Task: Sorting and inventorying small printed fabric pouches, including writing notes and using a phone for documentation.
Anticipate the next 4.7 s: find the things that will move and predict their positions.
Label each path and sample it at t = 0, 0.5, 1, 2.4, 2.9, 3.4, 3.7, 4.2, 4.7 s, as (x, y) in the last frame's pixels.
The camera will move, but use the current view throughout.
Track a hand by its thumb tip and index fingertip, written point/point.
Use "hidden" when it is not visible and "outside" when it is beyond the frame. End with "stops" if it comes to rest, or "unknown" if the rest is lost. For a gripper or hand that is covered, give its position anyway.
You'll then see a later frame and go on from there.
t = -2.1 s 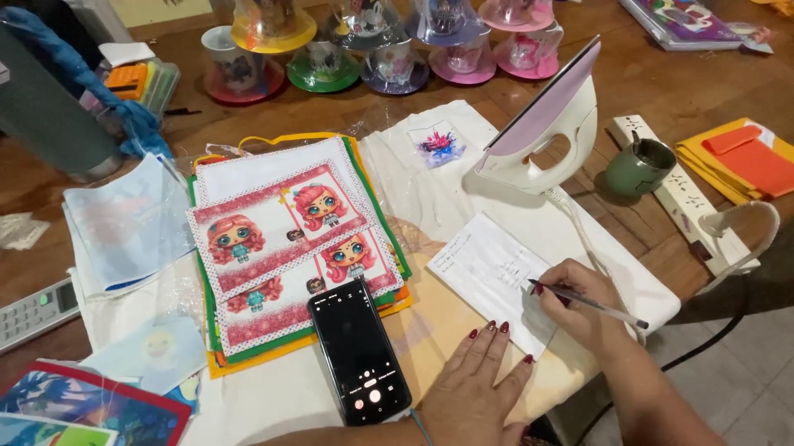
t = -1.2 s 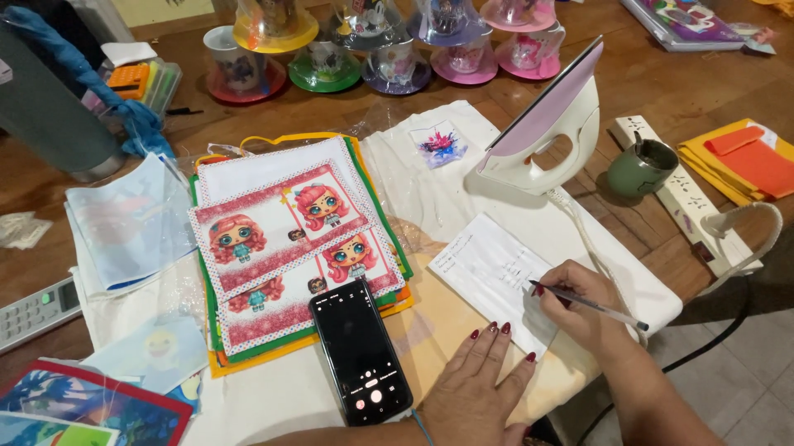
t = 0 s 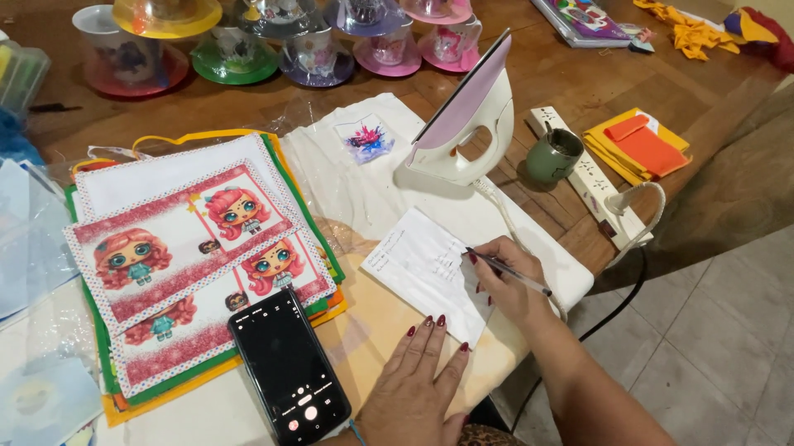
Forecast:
ballpoint pen: (509, 271) (522, 262) (520, 265) (520, 262) (521, 262) (514, 248) (474, 233) stops
black smartphone: (289, 369) (289, 369) (289, 369) (289, 369) (289, 369) (289, 369) (289, 369) (292, 389) (271, 399)
left hand: (464, 420)/(468, 348) (464, 418)/(466, 349) (464, 418)/(466, 348) (467, 417)/(466, 348) (465, 418)/(467, 349) (467, 419)/(464, 349) (411, 434)/(405, 381) outside/(279, 418) outside/(249, 359)
right hand: (479, 262)/(476, 258) (482, 264)/(483, 262) (481, 267)/(481, 267) (484, 264)/(483, 263) (485, 263)/(485, 262) (507, 238)/(495, 227) (496, 241)/(507, 232) (333, 350)/(340, 370) (301, 362)/(276, 378)

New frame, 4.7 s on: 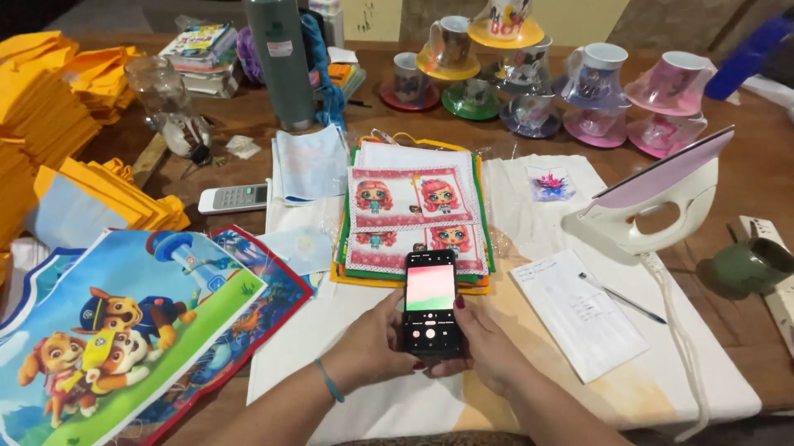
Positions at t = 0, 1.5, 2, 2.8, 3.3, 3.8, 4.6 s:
black smartphone: (432, 304) (447, 361) (453, 325) stops
left hand: (422, 365)/(414, 285) (412, 369)/(420, 367) (415, 268)/(413, 229) (361, 201)/(347, 180) (360, 180)/(353, 168) (370, 190)/(364, 180) (371, 191)/(365, 178)
right hand: (454, 297)/(425, 307) (479, 371)/(456, 364) (485, 250)/(479, 242) (455, 220)/(465, 212) (461, 211)/(470, 200) (459, 215)/(474, 200) (464, 212)/(468, 196)

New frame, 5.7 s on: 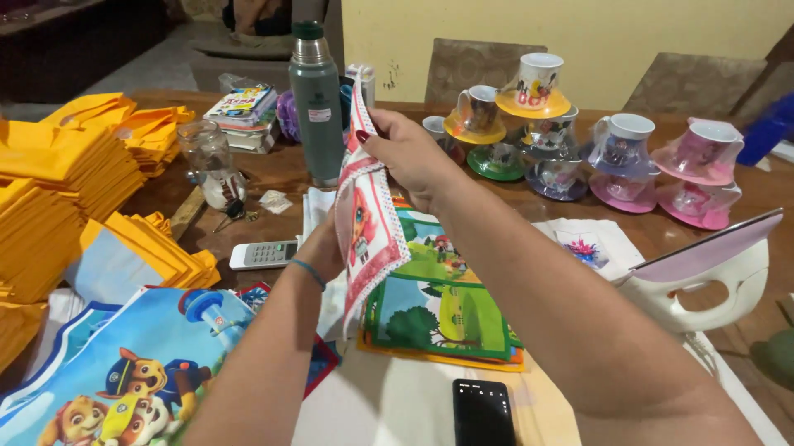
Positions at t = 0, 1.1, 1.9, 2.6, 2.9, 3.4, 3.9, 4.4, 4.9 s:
small pink doll-print cloth: (362, 130) (284, 247) stops
white pouch with pink doll print: (368, 229) (268, 298) stops
small green-edged farm cloth: (434, 254) (439, 247) (473, 233) (451, 278) (446, 275) (455, 246) (453, 252) (448, 250) (488, 227)
green-edged farm placemat: (440, 310) (440, 310) (440, 310) (437, 278) (431, 276) (458, 257) (433, 262) (438, 258) (467, 243)
green-edged farm pouch: (440, 347) (440, 347) (440, 347) (440, 347) (440, 347) (440, 347) (448, 295) (446, 268) (466, 248)
left hand: (349, 219)/(348, 219) (397, 282)/(396, 249) (411, 354)/(432, 304) (386, 325)/(397, 312) (394, 317)/(414, 311) (380, 295)/(375, 261) (388, 319)/(392, 315) (391, 268)/(385, 264) (371, 323)/(383, 311)
right hand: (356, 143)/(351, 116) (460, 267)/(446, 259) (510, 237)/(514, 226) (477, 277)/(482, 244) (474, 277)/(475, 243) (496, 256)/(491, 256) (459, 291)/(450, 274) (455, 298)/(450, 287) (507, 244)/(506, 234)

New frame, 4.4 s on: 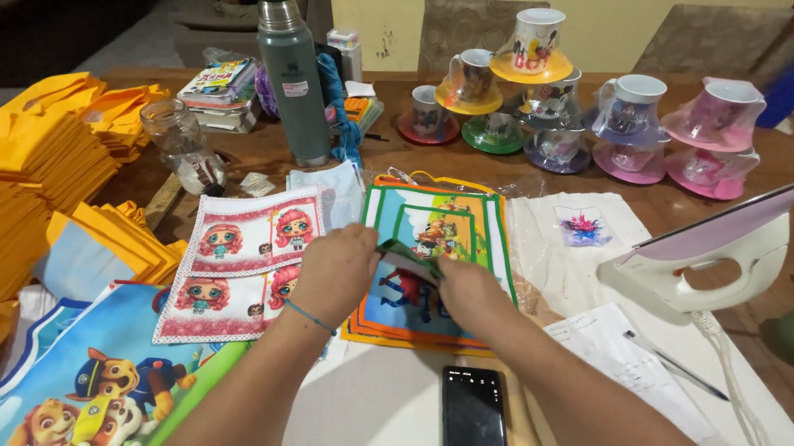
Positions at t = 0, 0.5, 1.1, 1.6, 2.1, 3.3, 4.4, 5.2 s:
small green-edged farm cloth: (437, 232) (479, 205) (481, 204) (466, 204) (436, 230) (471, 204) (435, 219) (436, 247)
green-edged farm placemat: (422, 243) (454, 224) (457, 221) (449, 215) (427, 228) (451, 204) (425, 217) (419, 253)
green-edged farm pouch: (428, 254) (452, 230) (453, 227) (446, 225) (431, 238) (439, 204) (432, 223) (429, 258)
orange-edged PJ Masks placemat: (416, 297) (416, 297) (432, 270) (428, 273) (416, 256) (438, 247) (429, 254) (386, 293)
orange-edged PJ Masks pouch: hidden hidden hidden (433, 314) (433, 314) (433, 314) (444, 268) (393, 301)
left hand: (373, 254)/(367, 249) (356, 311)/(369, 297) (365, 301)/(365, 306) (371, 278)/(373, 289) (389, 250)/(387, 261) (377, 344)/(394, 288) (402, 252)/(403, 243) (371, 296)/(381, 293)
right hand: (445, 282)/(440, 270) (499, 224)/(498, 212) (500, 219)/(499, 211) (483, 226)/(478, 225) (443, 267)/(439, 259) (480, 234)/(483, 237) (458, 247)/(454, 242) (420, 312)/(414, 295)

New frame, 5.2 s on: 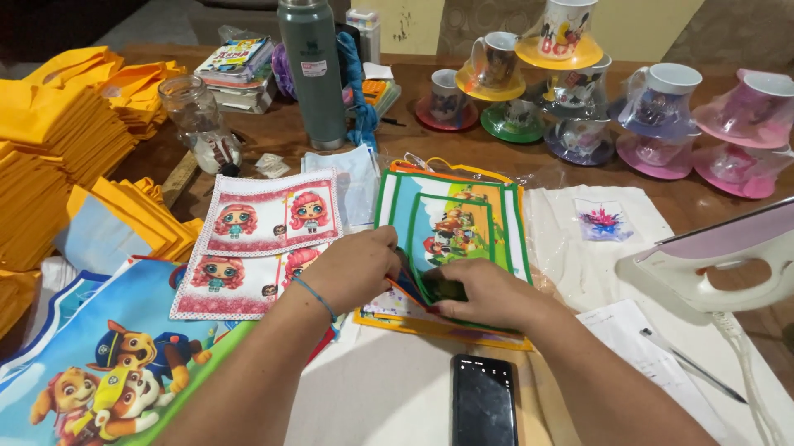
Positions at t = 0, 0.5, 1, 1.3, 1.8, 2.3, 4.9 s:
small green-edged farm cloth: (454, 237) (453, 233) (454, 219) (505, 203) (505, 200) (509, 199) hidden
green-edged farm placemat: (443, 243) (442, 238) (441, 232) (469, 222) (471, 217) (473, 216) hidden
green-edged farm pouch: (449, 248) (448, 246) (438, 244) (461, 227) (463, 222) (466, 221) hidden
orange-edged PJ Masks placemat: (412, 282) (420, 288) (433, 281) (445, 272) (447, 268) (445, 270) (384, 263)
orange-edged PJ Masks pouch: (409, 290) (418, 298) (439, 321) (441, 328) (441, 328) (441, 328) hidden
left hand: (386, 283)/(396, 281) (389, 284)/(398, 280) (378, 302)/(384, 300) (378, 307)/(385, 307) (377, 309)/(387, 303) (377, 314)/(382, 307) outside/(151, 408)
right hand: (436, 302)/(429, 285) (435, 288)/(446, 289) (456, 262)/(465, 257) (509, 208)/(509, 208) (510, 201)/(511, 202) (519, 205)/(517, 209) unknown

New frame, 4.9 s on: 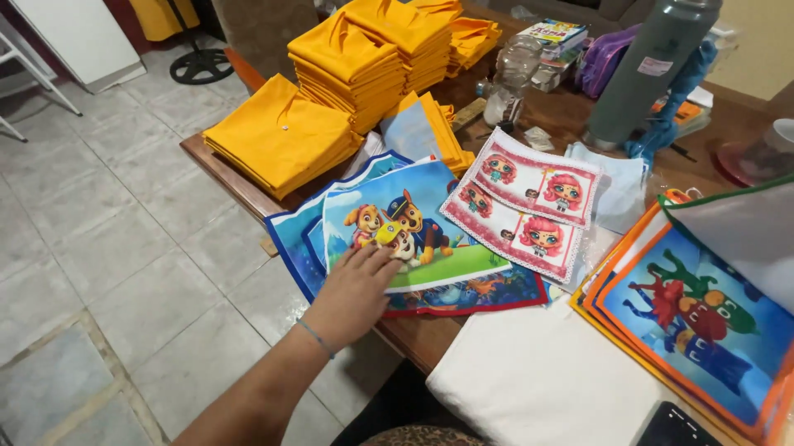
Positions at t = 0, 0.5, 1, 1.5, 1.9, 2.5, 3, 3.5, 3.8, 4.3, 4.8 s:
small green-edged farm cloth: hidden (709, 318) (665, 304) stops
green-edged farm placemat: hidden (687, 306) (648, 293) stops
green-edged farm pouch: hidden (658, 281) (633, 264) stops
Paw Patrol placemat: (409, 229) (403, 232) (400, 232) (416, 196) (419, 219) hidden hidden hidden hidden hidden (400, 191)
red-edged blue printed placemat: (471, 291) (471, 291) (471, 291) (431, 230) (469, 276) (460, 278) (458, 290) (448, 280) (456, 268) (454, 266) (425, 247)
small blue-edged Baby Shark cloth: (316, 242) (316, 242) (316, 242) (352, 253) (364, 225) hidden hidden hidden hidden hidden (373, 231)
blue-edged Baby Shark pouch: (295, 242) (295, 242) (295, 237) (322, 250) (349, 215) (433, 211) (418, 193) (416, 206) (420, 197) (407, 196) (351, 240)
red-edged Cars cloth: hidden hidden hidden hidden hidden (367, 245) (391, 237) (375, 260) (365, 248) (362, 245) hidden
left hand: (394, 297)/(405, 264) (371, 273)/(380, 268) (312, 284)/(319, 267) (301, 307)/(303, 266) (357, 240)/(369, 213) (343, 267)/(360, 250) (381, 224)/(391, 223) (362, 240)/(376, 237) (357, 233)/(375, 232) (353, 225)/(366, 213) (295, 214)/(298, 191)

